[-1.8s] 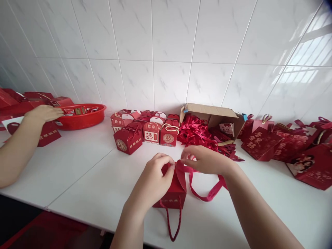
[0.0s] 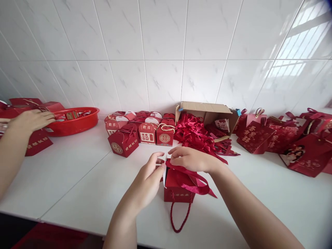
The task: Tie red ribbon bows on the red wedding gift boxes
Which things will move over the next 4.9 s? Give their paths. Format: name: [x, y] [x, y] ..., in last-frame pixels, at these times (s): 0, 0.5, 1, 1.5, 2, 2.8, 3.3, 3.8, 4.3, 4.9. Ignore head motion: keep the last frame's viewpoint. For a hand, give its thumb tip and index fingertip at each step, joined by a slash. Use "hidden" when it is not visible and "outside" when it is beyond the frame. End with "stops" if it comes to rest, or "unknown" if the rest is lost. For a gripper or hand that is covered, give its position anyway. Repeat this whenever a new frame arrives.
red satin ribbon: [191, 180] [154, 161] [181, 172] [186, 168] [186, 167] [181, 168] [181, 164] [175, 166] [185, 169] [189, 169]
left hand: [163, 161]/[166, 157] [85, 153]/[85, 157] [170, 160]/[166, 171] [163, 169]/[155, 173] [153, 166]/[151, 174] [157, 202]/[157, 207] [153, 174]/[154, 168] unknown
right hand: [174, 163]/[177, 168] [192, 145]/[187, 147] [197, 170]/[197, 171] [208, 169]/[206, 166] [212, 160]/[214, 161] [208, 182]/[206, 192] [211, 160]/[208, 164] [214, 161]/[215, 166] [234, 133]/[225, 134] [222, 104]/[212, 112]

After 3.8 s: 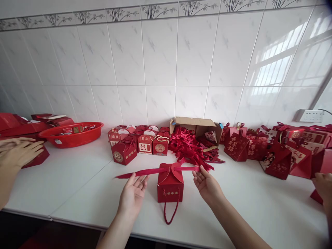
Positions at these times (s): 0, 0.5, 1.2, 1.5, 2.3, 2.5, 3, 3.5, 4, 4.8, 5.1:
red gift box with rope handle: [170, 183] [170, 183] [170, 183] [170, 190] stops
red satin ribbon: [167, 169] [171, 166] [172, 162] [170, 164] [172, 145] [173, 146] [169, 146] [171, 176] [168, 175] [169, 178] [171, 178]
right hand: [198, 165]/[199, 169] [205, 140]/[203, 141] [189, 121]/[186, 126] [185, 122]/[183, 125] [178, 137]/[172, 136] [177, 140]/[169, 141] [184, 145]/[176, 141] [219, 176]/[217, 175] [177, 175]/[178, 167] [174, 180]/[175, 170] [182, 175]/[186, 173]

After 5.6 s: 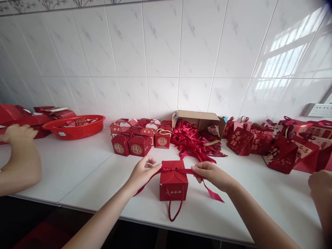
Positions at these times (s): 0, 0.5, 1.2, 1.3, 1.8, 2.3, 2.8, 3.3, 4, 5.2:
red satin ribbon: [174, 170] [181, 161] [174, 165] [174, 165] [175, 161] [174, 163] [173, 166] [173, 166] [173, 166] [176, 176]
left hand: [163, 164]/[156, 167] [173, 158]/[169, 153] [167, 163]/[162, 170] [167, 165]/[159, 172] [178, 149]/[180, 155] [171, 165]/[171, 166] [169, 166]/[170, 168] [169, 165]/[170, 167] [173, 171]/[174, 169] [172, 170]/[175, 171]
right hand: [191, 166]/[198, 178] [186, 161]/[185, 159] [175, 162]/[175, 166] [174, 162]/[175, 165] [170, 169]/[173, 176] [174, 161]/[181, 165] [173, 168]/[170, 169] [175, 169]/[172, 168] [173, 166]/[171, 174] [179, 169]/[170, 167]

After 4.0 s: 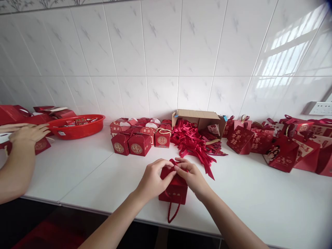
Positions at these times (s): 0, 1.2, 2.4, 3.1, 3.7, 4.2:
red satin ribbon: [173, 165] [175, 175] [177, 178] [177, 174] stops
left hand: [173, 170]/[173, 168] [172, 169]/[175, 170] [171, 170]/[168, 174] [176, 165]/[174, 169] [177, 166]/[170, 169] [179, 173]/[173, 169]
right hand: [173, 166]/[171, 173] [179, 168]/[170, 166] [180, 173]/[172, 177] [182, 166]/[177, 166] [184, 164]/[180, 165] [188, 162]/[184, 163]

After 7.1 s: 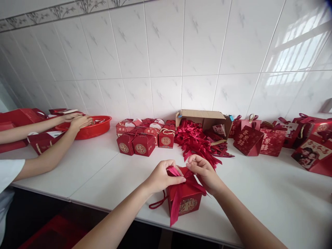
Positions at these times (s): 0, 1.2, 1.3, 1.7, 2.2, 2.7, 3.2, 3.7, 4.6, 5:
red gift box with rope handle: [184, 193] [183, 195] [183, 195] [182, 196] [184, 196] [184, 197] [186, 199] [264, 159] [289, 153] [289, 153]
red satin ribbon: [183, 180] [183, 181] [182, 181] [182, 182] [184, 182] [184, 182] [185, 184] [265, 149] [289, 144] [289, 144]
left hand: [187, 181]/[174, 176] [185, 182]/[174, 177] [185, 182]/[174, 177] [184, 182]/[173, 177] [185, 183]/[177, 179] [185, 183]/[177, 179] [186, 167]/[185, 167] [172, 181]/[167, 168] [170, 188]/[173, 183] [162, 175]/[160, 168]
right hand: [187, 164]/[190, 164] [189, 166]/[195, 165] [189, 166]/[195, 165] [188, 166]/[192, 166] [191, 164]/[194, 162] [191, 164]/[192, 162] [204, 220]/[192, 162] [251, 162]/[282, 154] unknown

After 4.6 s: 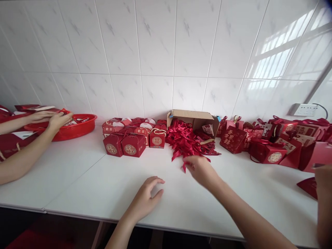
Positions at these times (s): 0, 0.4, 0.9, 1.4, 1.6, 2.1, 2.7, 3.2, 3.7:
red gift box with gold lettering: [134, 145] [134, 145] [135, 145] [160, 172] [163, 171] [163, 170] stops
red satin ribbon: hidden [216, 122] [217, 126] [187, 145] [183, 158] [184, 163] [183, 164] [183, 165] [173, 156]
left hand: [160, 189]/[164, 184] [152, 176]/[150, 170] [138, 146]/[128, 141] [155, 180]/[157, 162] [165, 172]/[163, 158] [162, 164]/[164, 157] [163, 161]/[166, 159] [161, 159]/[163, 161] [157, 157]/[155, 157]

